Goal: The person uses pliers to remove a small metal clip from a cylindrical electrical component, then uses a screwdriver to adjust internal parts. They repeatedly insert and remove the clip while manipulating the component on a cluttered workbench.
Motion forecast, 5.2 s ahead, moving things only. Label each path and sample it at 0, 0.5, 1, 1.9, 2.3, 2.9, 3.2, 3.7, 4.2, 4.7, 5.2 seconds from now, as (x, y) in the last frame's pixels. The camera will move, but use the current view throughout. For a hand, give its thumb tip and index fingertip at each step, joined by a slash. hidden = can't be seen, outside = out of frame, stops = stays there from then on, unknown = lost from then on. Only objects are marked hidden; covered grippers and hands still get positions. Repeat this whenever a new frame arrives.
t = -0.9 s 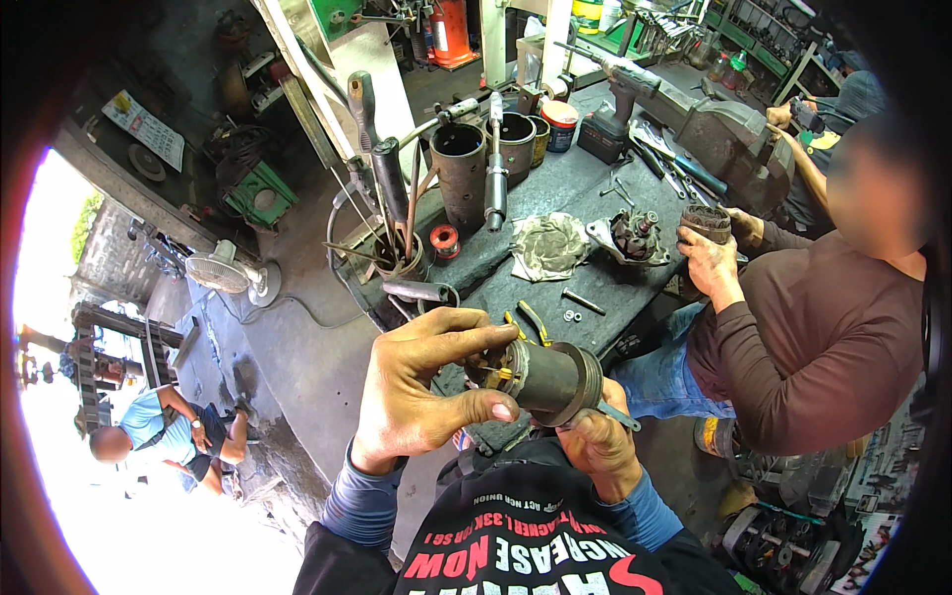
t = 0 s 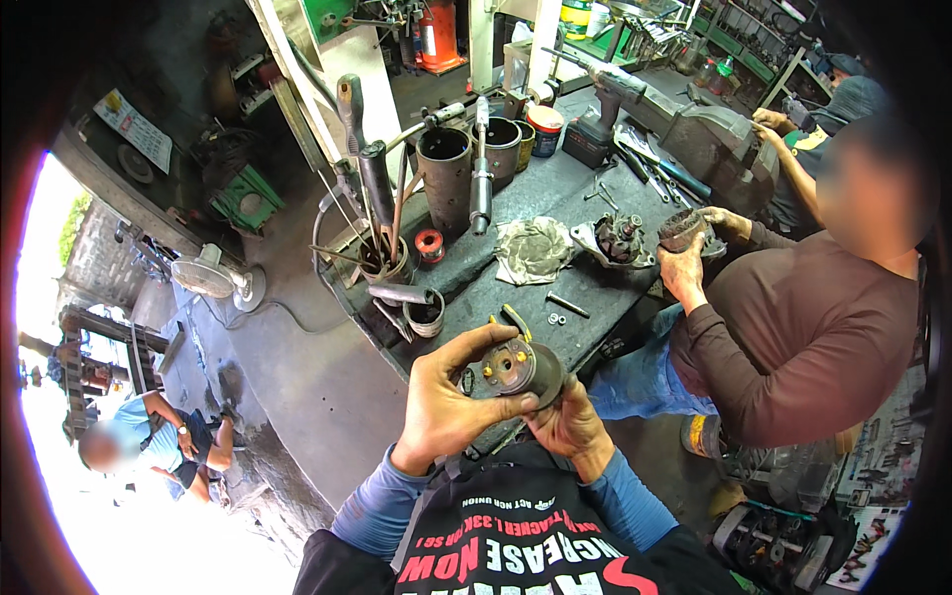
cylindrical metal solenoid: (519, 370) (514, 369) (505, 382) (504, 382) (506, 381) (505, 381) (505, 381) (503, 382) (504, 380) (491, 380) (489, 380)
thin flat metal tool: (591, 393) (588, 385) (570, 386) (534, 399) (538, 390) (540, 392) (538, 393) (531, 402) (539, 397) (526, 397) (514, 398)
left hand: (534, 406)/(508, 333) (530, 379)/(508, 349) (521, 391)/(504, 365) (512, 394)/(505, 364) (514, 396)/(506, 367) (514, 394)/(507, 364) (513, 393)/(507, 366) (514, 394)/(506, 364) (516, 396)/(507, 366) (508, 392)/(499, 369) (504, 393)/(496, 368)
right hand: (572, 381)/(524, 359) (560, 376)/(553, 368) (537, 385)/(533, 374) (518, 396)/(521, 385) (523, 393)/(525, 386) (524, 393)/(527, 386) (524, 395)/(526, 386) (522, 396)/(522, 388) (525, 394)/(527, 385) (512, 393)/(515, 384) (506, 399)/(507, 389)

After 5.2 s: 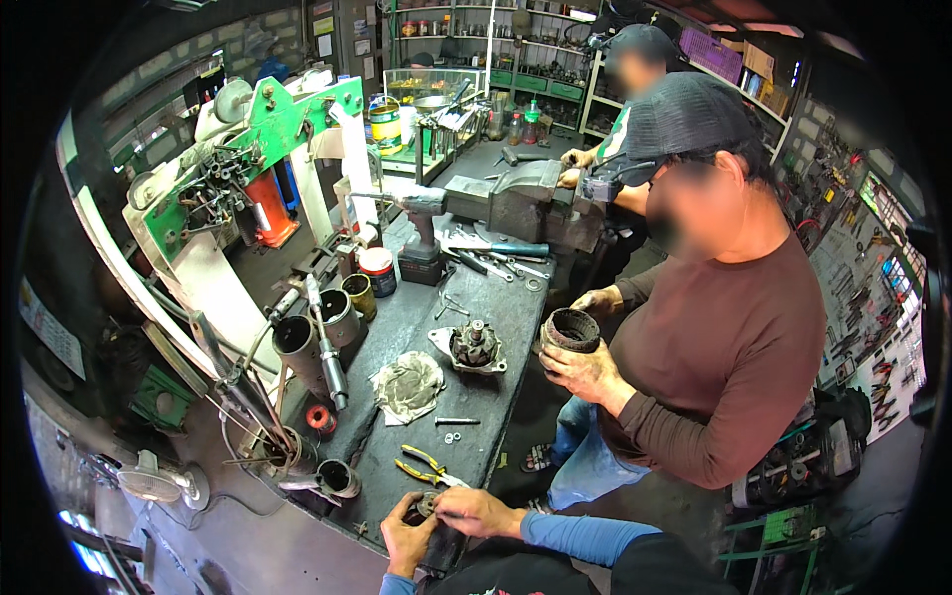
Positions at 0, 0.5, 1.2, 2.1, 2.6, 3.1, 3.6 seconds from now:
thin flat metal tool: (449, 515) (453, 506) (461, 508) (461, 510) (461, 498) (454, 511) (453, 510)

